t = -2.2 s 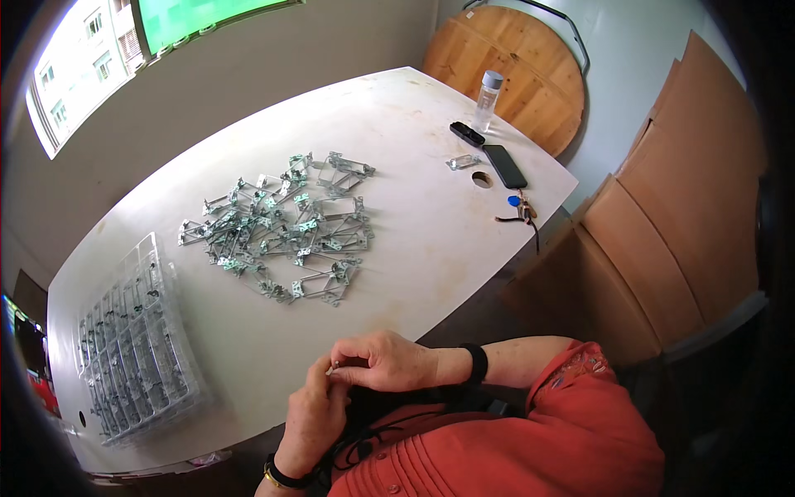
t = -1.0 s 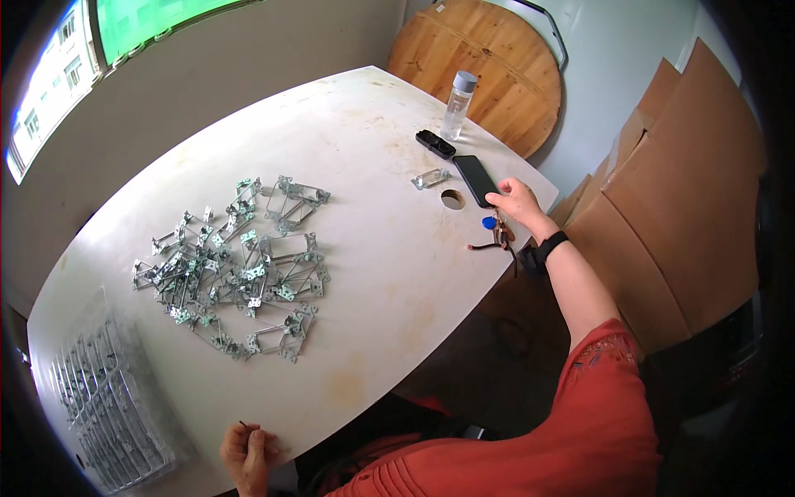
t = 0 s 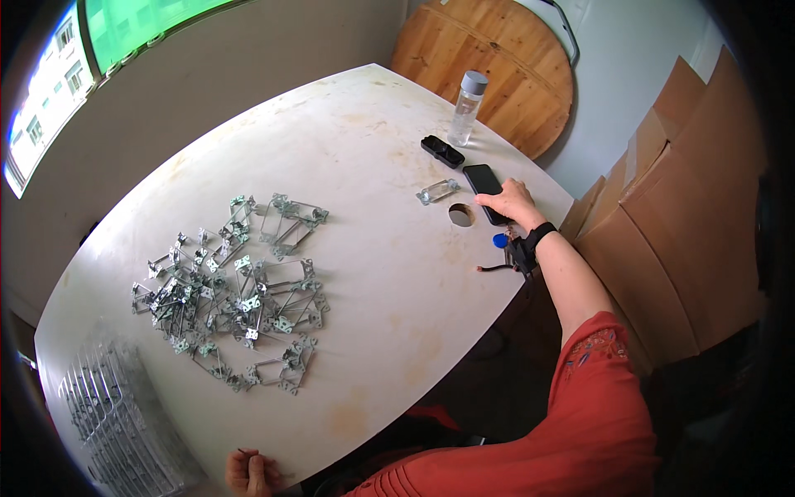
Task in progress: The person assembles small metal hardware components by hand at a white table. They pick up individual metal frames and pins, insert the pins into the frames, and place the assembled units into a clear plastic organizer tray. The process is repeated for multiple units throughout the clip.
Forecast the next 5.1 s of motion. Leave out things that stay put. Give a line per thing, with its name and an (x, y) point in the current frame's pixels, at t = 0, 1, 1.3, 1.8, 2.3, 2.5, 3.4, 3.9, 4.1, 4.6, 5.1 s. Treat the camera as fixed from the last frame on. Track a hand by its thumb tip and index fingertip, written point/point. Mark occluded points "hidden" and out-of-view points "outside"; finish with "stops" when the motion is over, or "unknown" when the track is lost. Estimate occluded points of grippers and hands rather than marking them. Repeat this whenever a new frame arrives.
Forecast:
short metal pin tool: (241, 451) (239, 451) (240, 451) (242, 451) (241, 448) (243, 446) (292, 467) (293, 439) (303, 434) (317, 423) (336, 425)
left hand: (256, 455)/(260, 453) (254, 455)/(257, 452) (254, 455)/(257, 452) (256, 457)/(259, 453) (256, 454)/(257, 449) (252, 453)/(256, 448) (293, 475)/(298, 473) outside outside outside/(291, 475) (220, 410)/(211, 397)
right hand: (478, 200)/(506, 189) (477, 201)/(505, 189) (476, 200)/(505, 189) (477, 200)/(504, 190) (480, 198)/(504, 186) (461, 221)/(470, 208) (299, 471)/(280, 467) (294, 433)/(296, 426) (302, 425)/(306, 420) (317, 413)/(320, 411) (336, 413)/(341, 409)

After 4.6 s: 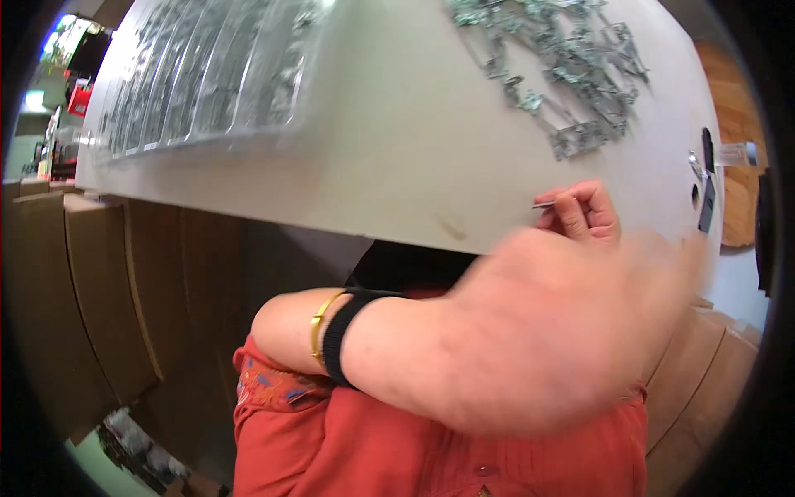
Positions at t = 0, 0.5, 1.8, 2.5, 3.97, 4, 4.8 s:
short metal pin tool: (543, 205) (554, 224) (546, 231) (574, 237) (640, 225) (640, 226) hidden
metal frame with a loose rail: hidden hidden (504, 97) (589, 198) (621, 183) (623, 184) (680, 134)
left hand: (601, 320)/(652, 249) (476, 93)/(471, 71) (502, 95)/(502, 95) (533, 229)/(557, 226) (513, 231)/(532, 214) (511, 231)/(530, 213) (507, 230)/(524, 212)
right hand: (563, 198)/(559, 198) (567, 215)/(572, 215) (555, 228)/(557, 226) (581, 206)/(572, 202) (649, 196)/(641, 204) (650, 197)/(642, 204) (620, 187)/(612, 180)

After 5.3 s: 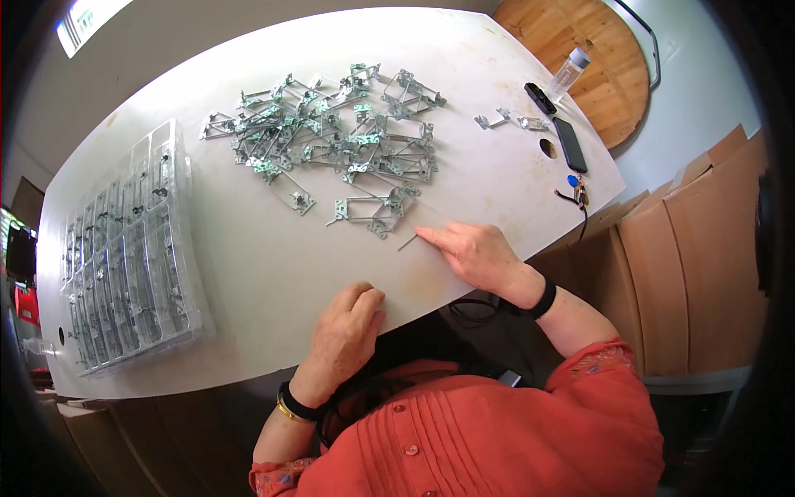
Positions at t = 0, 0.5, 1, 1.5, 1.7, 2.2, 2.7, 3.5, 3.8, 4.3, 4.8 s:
thin metal rail rod: (407, 242) (433, 251) (448, 240) (514, 199) (515, 198) (554, 181) stops
left hand: (379, 314)/(381, 297) (382, 314)/(383, 295) (379, 313)/(381, 297) (379, 311)/(379, 295) (379, 310)/(379, 297) (379, 310)/(380, 296) (377, 313)/(376, 296) (313, 324)/(309, 308) (311, 326)/(306, 311) (312, 326)/(308, 315) (307, 322)/(306, 313)
right hand: (445, 247)/(421, 230) (469, 266)/(447, 236) (475, 267)/(453, 232) (503, 238)/(496, 204) (518, 229)/(513, 198) (527, 221)/(523, 190) (406, 280)/(398, 259) (381, 278)/(366, 254) (385, 234)/(379, 218) (373, 222)/(371, 214) (378, 220)/(374, 218)

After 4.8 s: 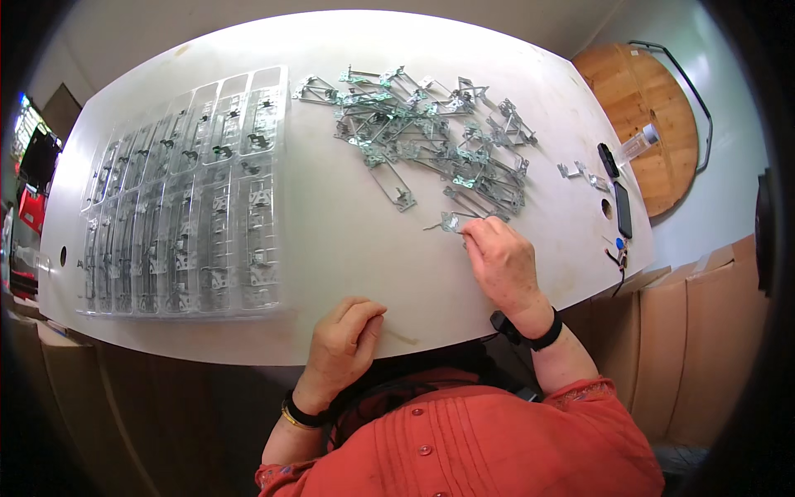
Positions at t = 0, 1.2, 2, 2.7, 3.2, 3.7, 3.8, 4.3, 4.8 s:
rectangular metal frame: (468, 225) (443, 243) (445, 249) (445, 249) (439, 248) (441, 246) (440, 245) (442, 245) (440, 260)
rectangular metal frame: hidden (472, 250) (478, 265) (472, 266) hidden hidden hidden hidden hidden
left hand: (377, 317)/(381, 309) (424, 307)/(433, 287) (420, 309)/(428, 301) (419, 311)/(427, 303) (419, 314)/(427, 307) (429, 317)/(426, 312) (433, 314)/(428, 310) (436, 312)/(429, 310) (425, 324)/(421, 314)
right hand: (470, 237)/(469, 234) (481, 260)/(473, 248) (468, 285)/(471, 274) (484, 269)/(486, 262) (455, 270)/(457, 271) (458, 265)/(462, 270) (457, 263)/(464, 267) (459, 265)/(466, 266) (465, 282)/(461, 273)

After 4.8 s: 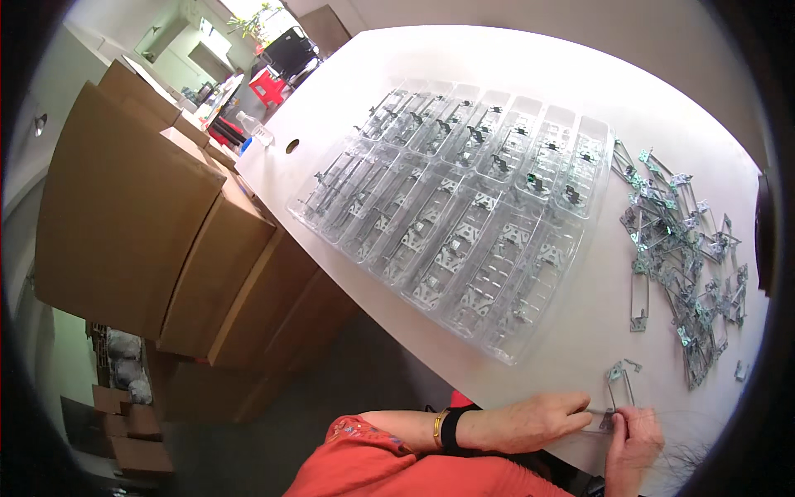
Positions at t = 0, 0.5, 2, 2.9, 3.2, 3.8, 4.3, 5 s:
left hand: (567, 431)/(573, 421) (563, 429)/(578, 417) (565, 415)/(584, 405) (563, 414)/(580, 416) (564, 413)/(581, 414) (564, 411)/(585, 409) (559, 415)/(583, 417) (559, 414)/(579, 419)
right hand: (617, 419)/(621, 409) (619, 421)/(620, 411) (618, 438)/(626, 434) (609, 432)/(616, 430) (621, 432)/(625, 431) (620, 428)/(626, 421) (622, 424)/(623, 422) (625, 419)/(623, 419)

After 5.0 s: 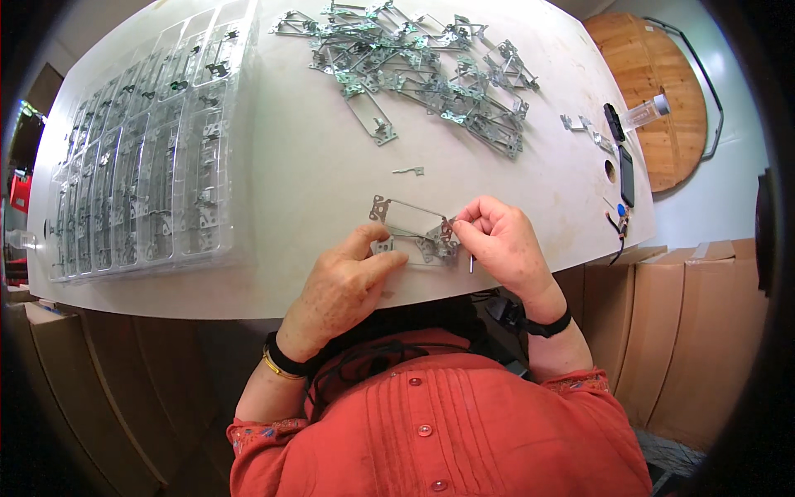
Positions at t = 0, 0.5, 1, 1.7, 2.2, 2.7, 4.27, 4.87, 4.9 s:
short metal pin tool: (472, 262) (497, 245) (490, 254) (481, 266) (480, 259) (481, 258) (508, 188) (432, 282) (432, 288)
rectangular metal frame: (412, 219) (444, 191) (480, 151) (474, 149) stops
rectangular metal frame: (441, 239) (441, 239) (441, 239) (448, 238) (455, 235) (460, 235) (493, 173) stops
rectangular metal frame: (407, 250) (414, 262) (416, 257) (417, 258) (426, 262) (432, 264) (380, 231) (386, 243) (386, 243)
left hand: (379, 268)/(402, 257) (379, 266)/(395, 262) (378, 265)/(393, 254) (386, 260)/(399, 236) (392, 267)/(405, 238) (397, 270)/(415, 240) (355, 252)/(352, 219) (417, 300)/(410, 276) (422, 304)/(416, 282)
right hand: (459, 225)/(459, 227) (482, 207)/(481, 212) (513, 173)/(509, 178) (475, 231)/(481, 228) (477, 221)/(484, 223) (480, 217)/(489, 221) (510, 156)/(515, 158) (432, 262)/(440, 249) (427, 267)/(435, 253)

